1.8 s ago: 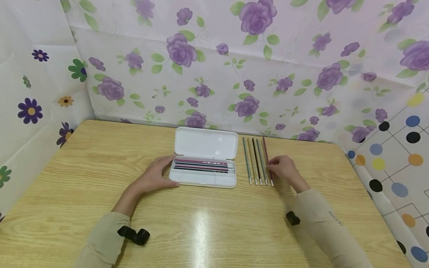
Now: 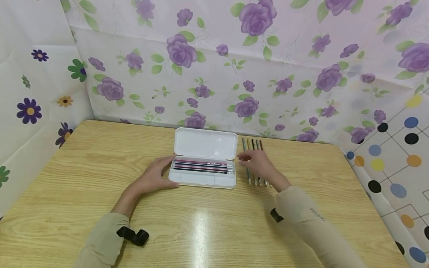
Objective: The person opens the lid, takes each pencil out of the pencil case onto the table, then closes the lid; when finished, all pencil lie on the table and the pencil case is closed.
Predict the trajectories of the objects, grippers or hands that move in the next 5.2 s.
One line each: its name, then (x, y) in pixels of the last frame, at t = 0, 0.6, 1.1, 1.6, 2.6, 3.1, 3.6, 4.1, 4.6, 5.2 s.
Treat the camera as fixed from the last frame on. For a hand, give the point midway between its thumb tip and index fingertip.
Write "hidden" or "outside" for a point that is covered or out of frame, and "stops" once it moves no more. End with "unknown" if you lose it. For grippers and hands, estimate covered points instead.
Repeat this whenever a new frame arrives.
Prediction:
dark blue pencil: (202, 165) (202, 165) (202, 166) (202, 166) (212, 150) (233, 144) (252, 143) (269, 156) (270, 163) (270, 163)
right hand: (236, 159) (215, 164) (211, 168) (210, 167) (221, 159) (236, 154) (251, 153) (265, 161) (268, 168) (267, 168)

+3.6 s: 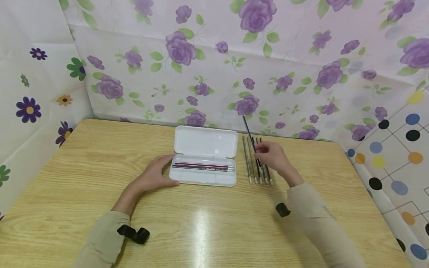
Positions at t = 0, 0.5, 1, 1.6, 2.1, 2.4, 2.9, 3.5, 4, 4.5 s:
dark blue pencil: (252, 141) (269, 154) (271, 161) stops
red pencil: (203, 165) (203, 165) (203, 165) (203, 165) (203, 165) (203, 165) (203, 165) (202, 165) (203, 163) (202, 156)
right hand: (251, 152) (265, 159) (268, 166) (268, 166) (266, 158) (251, 155) (223, 161) (211, 165) (210, 165) (211, 159)

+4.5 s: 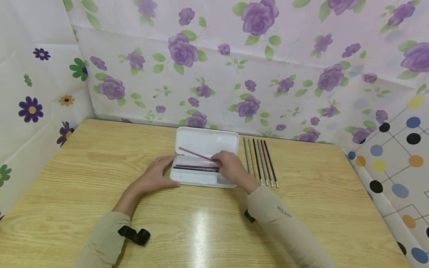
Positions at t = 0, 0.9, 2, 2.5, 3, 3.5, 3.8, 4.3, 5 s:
red pencil: (203, 157) (243, 140) (278, 163) stops
right hand: (212, 160) (243, 149) (274, 165) (273, 166) (273, 162) (261, 159) (246, 158) (217, 163) (207, 166)

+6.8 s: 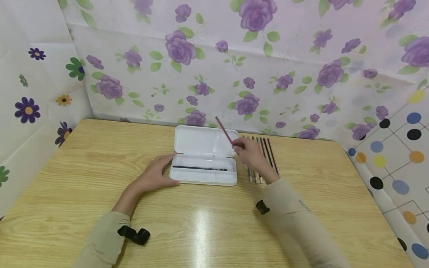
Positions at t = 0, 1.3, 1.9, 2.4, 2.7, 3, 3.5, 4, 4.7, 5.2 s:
red pencil: (229, 139) (279, 159) stops
right hand: (230, 145) (274, 159) (274, 160) (274, 158) (269, 152) (252, 151) (220, 161) (210, 166) (210, 166) (210, 162)

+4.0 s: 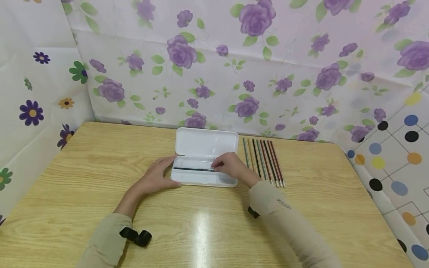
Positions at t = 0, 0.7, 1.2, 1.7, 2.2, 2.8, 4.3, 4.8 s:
black pencil: (202, 170) (203, 166) (202, 161) (212, 150) (233, 150) (262, 150) (282, 163) (282, 163)
right hand: (211, 168) (210, 167) (210, 164) (218, 157) (233, 156) (260, 155) (279, 167) (279, 166)

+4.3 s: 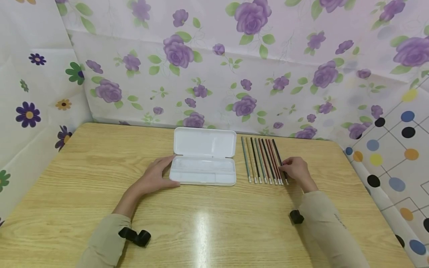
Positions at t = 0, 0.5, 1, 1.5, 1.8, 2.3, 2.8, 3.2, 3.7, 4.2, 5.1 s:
yellow pencil: hidden hidden hidden hidden hidden hidden (200, 171) (201, 169) (203, 160) (226, 148) (275, 149)
right hand: (277, 165) (277, 165) (278, 158) (252, 151) (229, 158) (209, 167) (209, 169) (209, 169) (211, 164) (231, 156) (272, 154)

